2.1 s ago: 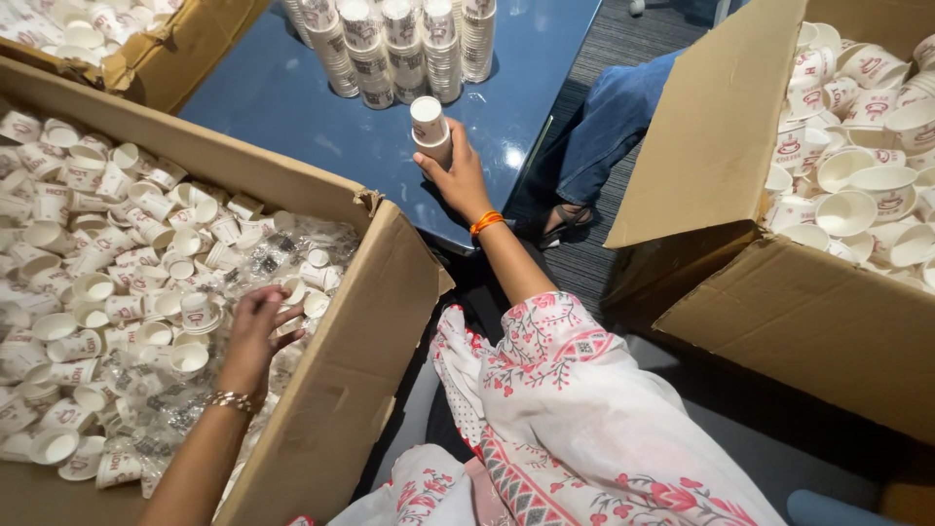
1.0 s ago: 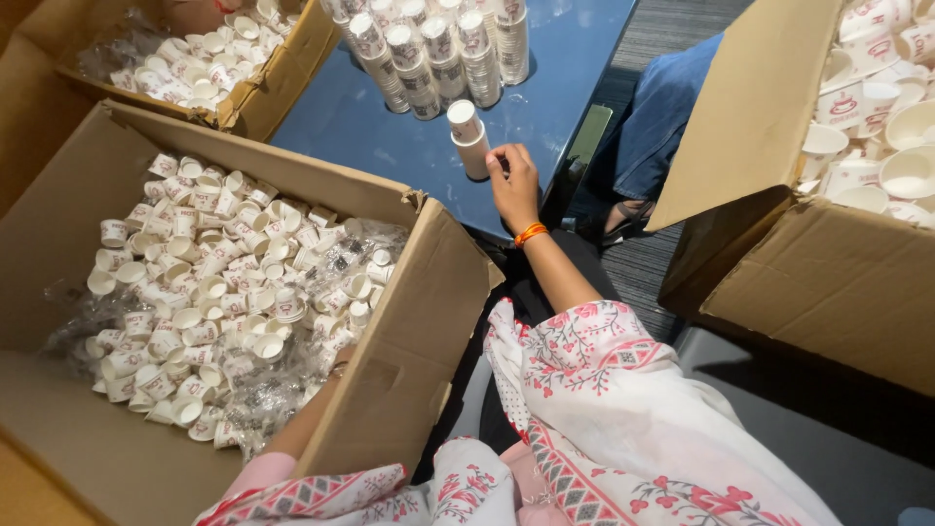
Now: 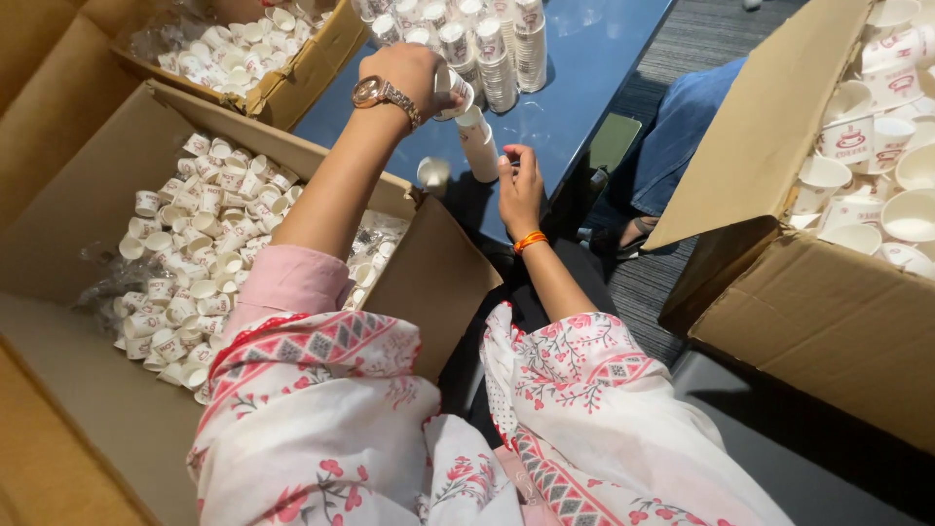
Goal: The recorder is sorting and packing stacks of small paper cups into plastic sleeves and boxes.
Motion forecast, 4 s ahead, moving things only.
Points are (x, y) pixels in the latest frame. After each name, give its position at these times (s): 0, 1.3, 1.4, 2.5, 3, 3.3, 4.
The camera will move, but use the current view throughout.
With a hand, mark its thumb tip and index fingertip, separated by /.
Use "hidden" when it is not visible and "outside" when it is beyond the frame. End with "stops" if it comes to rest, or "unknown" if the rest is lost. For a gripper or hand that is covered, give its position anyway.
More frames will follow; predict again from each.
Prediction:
tall stack of white paper cups: (478, 146) (476, 137) (477, 136) (517, 159) (500, 138) (473, 137) (463, 150)
small white paper cup: (432, 175) (432, 175) (432, 175) (508, 128) (511, 120) (459, 119) hidden
left hand: (462, 105)/(436, 77) (421, 87)/(419, 76) (429, 96)/(425, 93) (498, 156)/(472, 111) (507, 157)/(506, 117) (484, 156)/(460, 108) (338, 288)/(332, 271)
right hand: (503, 156)/(507, 149) (483, 173)/(503, 136) (483, 175)/(503, 138) (484, 172)/(506, 155) (478, 177)/(492, 155) (492, 185)/(501, 150) (505, 186)/(517, 156)

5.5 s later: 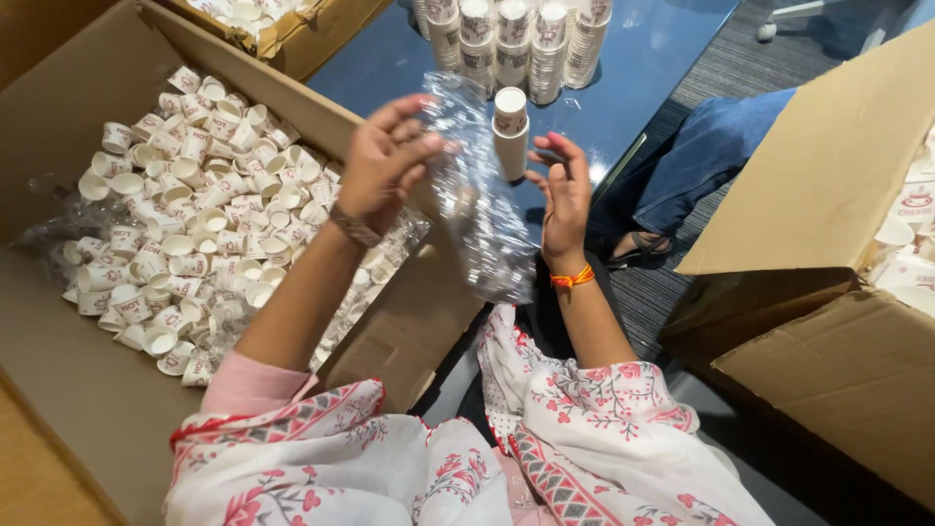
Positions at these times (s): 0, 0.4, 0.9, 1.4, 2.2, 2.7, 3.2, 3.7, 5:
tall stack of white paper cups: (510, 134) (510, 134) (510, 134) (497, 137) (614, 181) (692, 384) (743, 391) (623, 420) (617, 304)
clear plastic sleeve: (479, 190) (508, 220) (569, 188) (493, 95) (623, 165) (714, 388) (764, 385) (618, 419) (616, 303)
left hand: (437, 139)/(432, 104) (522, 149)/(517, 147) (512, 114)/(512, 125) (476, 121)/(473, 127) (578, 181)/(566, 202) (610, 327)/(605, 325) (634, 373)/(617, 360) (628, 365)/(615, 358) (588, 227)/(591, 235)
right hand: (557, 165)/(551, 137) (566, 160)/(544, 165) (547, 139)/(538, 129) (521, 129)/(517, 118) (615, 212)/(612, 203) (631, 344)/(651, 323) (646, 373)/(642, 339) (667, 348)/(668, 341) (576, 296)/(615, 253)

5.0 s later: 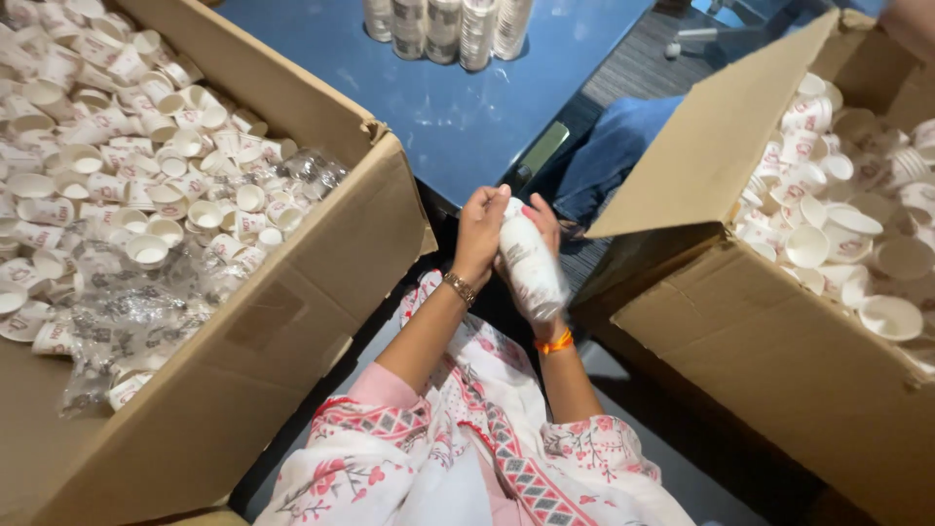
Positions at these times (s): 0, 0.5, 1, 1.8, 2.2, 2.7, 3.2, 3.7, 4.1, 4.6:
tall stack of white paper cups: (532, 263) (521, 63) (516, 26) stops
clear plastic sleeve: (532, 263) (521, 59) (517, 24) stops
stack of white paper cups: hidden hidden hidden hidden hidden (253, 149) (271, 154) (264, 144) (272, 154) (279, 158)
left hand: (506, 191)/(510, 200) (501, 170)/(473, 132) (499, 167)/(474, 131) (319, 163)/(309, 155) (258, 233)/(257, 224) (253, 152)/(260, 157) (295, 268)/(298, 233) (305, 206)/(284, 169) (296, 179)/(268, 144) (263, 259)/(247, 232)
right hand: (492, 250)/(526, 207) (497, 93)/(529, 87) (498, 72)/(540, 52) (363, 133)/(353, 123) (286, 186)/(280, 173) (254, 170)/(223, 112) (273, 169)/(276, 143) (271, 157)/(275, 144) (278, 159)/(274, 145) (290, 175)/(303, 154)

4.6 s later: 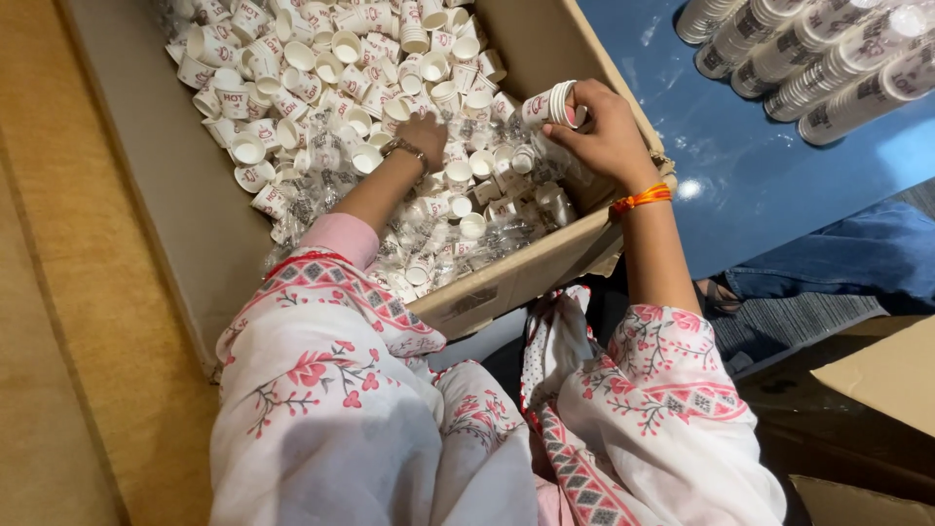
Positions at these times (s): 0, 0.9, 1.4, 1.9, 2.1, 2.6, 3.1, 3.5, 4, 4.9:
stack of white paper cups: (549, 107) (539, 142) (546, 120) (548, 124) (538, 153) (522, 148) (518, 141) (534, 145) (543, 116) (517, 136)
short stack of paper cups: hidden hidden hidden hidden hidden hidden hidden (435, 40) (498, 93) (500, 202)
left hand: (440, 174)/(439, 139) (549, 83)/(553, 53) (561, 122)/(560, 76) (535, 89)/(544, 63) (488, 97)/(477, 52) (459, 35)/outside (437, 23)/outside (437, 44)/(428, 29) (482, 90)/(486, 83) (487, 178)/(487, 200)
right hand: (548, 130)/(575, 116) (535, 157)/(563, 119) (541, 155)/(568, 62) (533, 140)/(553, 89) (533, 168)/(550, 144) (528, 163)/(535, 140) (524, 160)/(528, 136) (537, 160)/(546, 140) (538, 133)/(554, 95) (513, 138)/(511, 103)

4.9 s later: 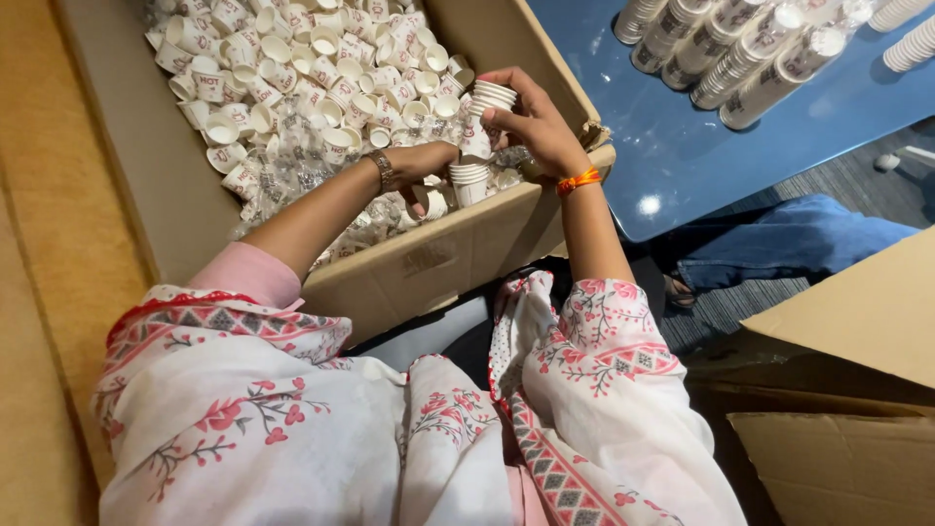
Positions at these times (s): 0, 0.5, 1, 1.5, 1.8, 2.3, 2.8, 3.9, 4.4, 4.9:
stack of white paper cups: (486, 114) (474, 160) (492, 119) (501, 113) (481, 128) (469, 142) (473, 150) (739, 134) (709, 158) (709, 158)
left hand: (458, 159)/(456, 183) (458, 147)/(469, 176) (444, 124)/(432, 115) (439, 92)/(436, 91) (453, 111)/(451, 119) (432, 86)/(418, 76) (460, 101)/(454, 86) (495, 127)/(499, 135) (474, 148)/(472, 134) (388, 135)/(389, 94)
right hand: (483, 115)/(481, 84) (467, 164)/(471, 145) (479, 132)/(482, 87) (487, 122)/(494, 61) (466, 154)/(461, 62) (462, 167)/(433, 103) (461, 148)/(455, 113) (678, 144)/(686, 146) (546, 159)/(534, 125) (540, 148)/(542, 141)

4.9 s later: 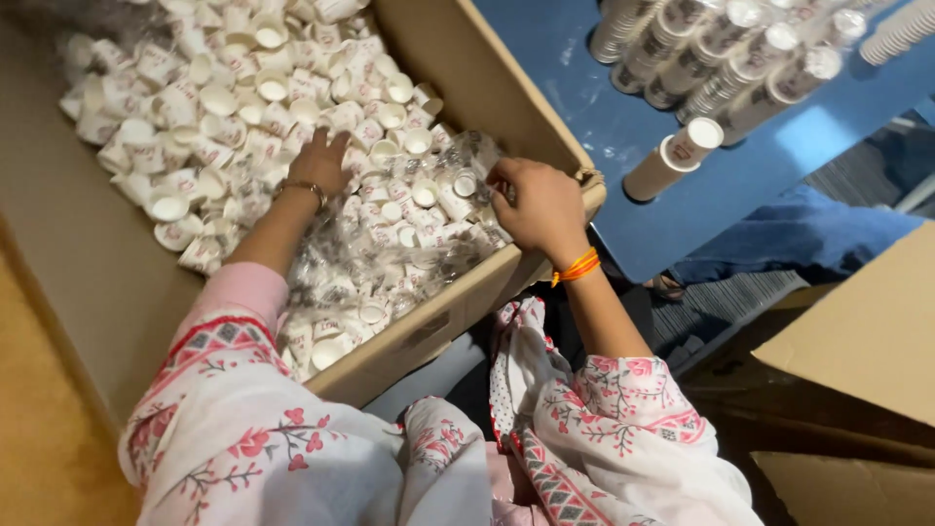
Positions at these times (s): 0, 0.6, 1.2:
white paper cup with red print: hidden (563, 152) (723, 146)
white paper cup with red print: hidden (527, 158) (620, 154)
left hand: (351, 177)/(346, 135) (544, 189)/(549, 131) (644, 172)/(634, 124)
right hand: (498, 191)/(499, 182) (553, 175)/(598, 113) (697, 151)/(740, 128)

